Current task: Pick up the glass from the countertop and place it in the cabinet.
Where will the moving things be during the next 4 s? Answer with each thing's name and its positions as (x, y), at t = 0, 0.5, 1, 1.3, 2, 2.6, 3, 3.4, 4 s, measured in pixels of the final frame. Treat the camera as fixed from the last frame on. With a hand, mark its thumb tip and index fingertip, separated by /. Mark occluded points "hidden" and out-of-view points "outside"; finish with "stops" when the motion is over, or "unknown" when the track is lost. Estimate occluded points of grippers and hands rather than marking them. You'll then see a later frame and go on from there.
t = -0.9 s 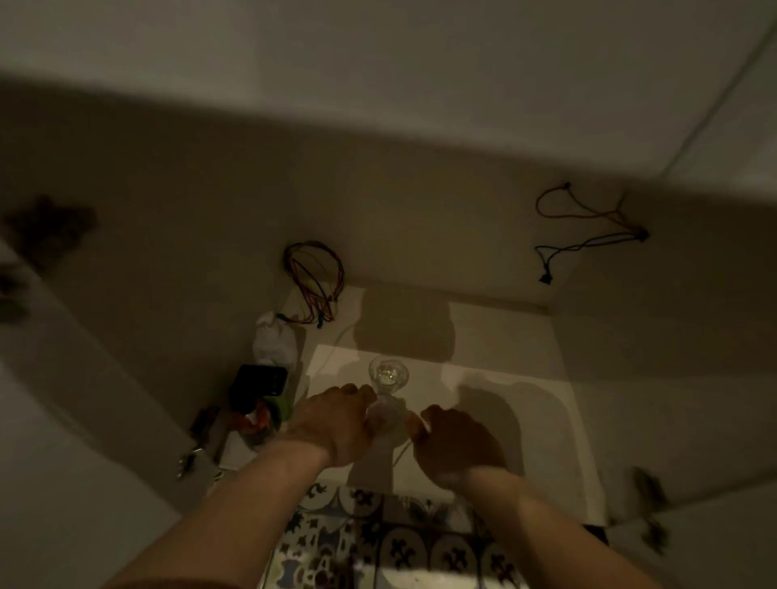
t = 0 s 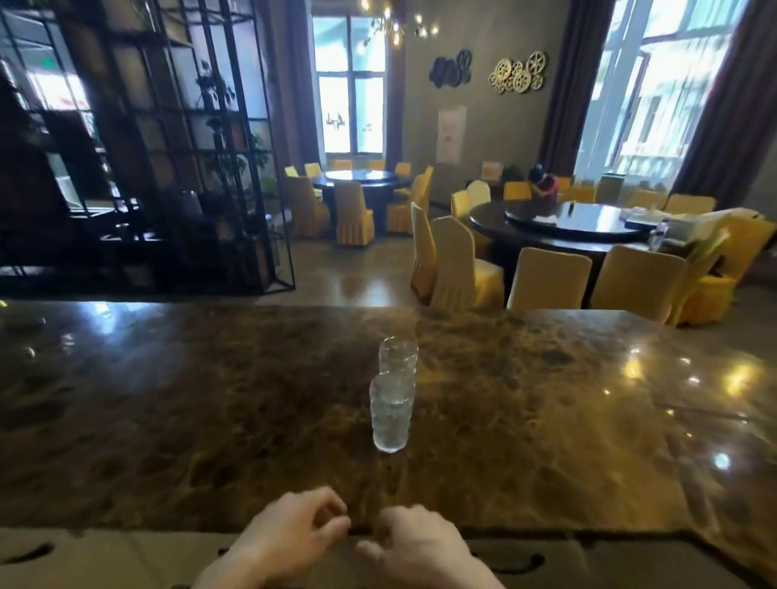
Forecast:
clear drinking glass: (398, 358) (398, 358) (398, 358) (389, 356) (314, 398) outside outside outside outside
clear drinking glass: (391, 413) (391, 413) (391, 405) (392, 404) (368, 498) outside outside outside outside

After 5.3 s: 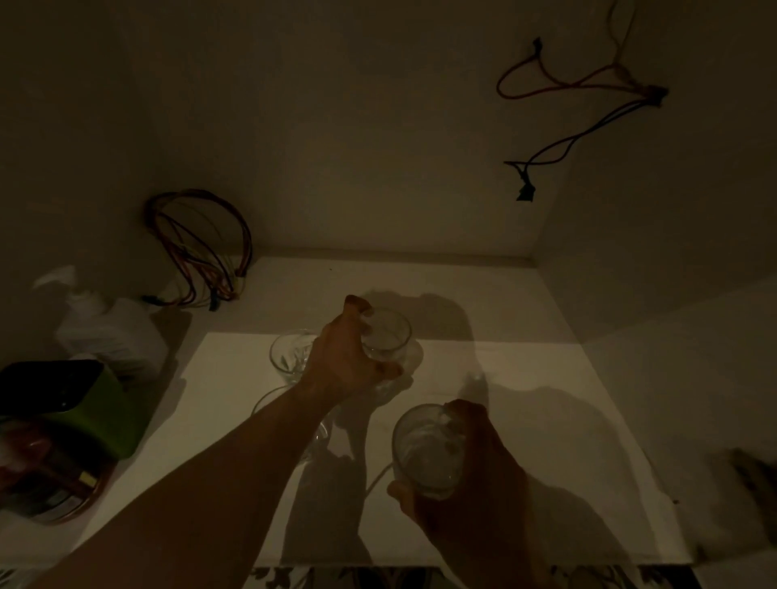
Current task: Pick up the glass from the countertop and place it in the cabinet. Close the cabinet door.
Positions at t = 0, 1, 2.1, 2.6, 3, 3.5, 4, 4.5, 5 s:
clear drinking glass: (429, 451) (366, 421) (371, 407) (377, 409) stops
left hand: (406, 368)/(370, 311) (319, 327)/(308, 284) (314, 349)/(314, 311) (324, 373)/(317, 327) (241, 444)/(257, 334) unknown
right hand: (376, 505)/(437, 412) (324, 467)/(377, 394) (342, 430)/(390, 375) (373, 424)/(426, 375) (360, 565)/(457, 462) unknown

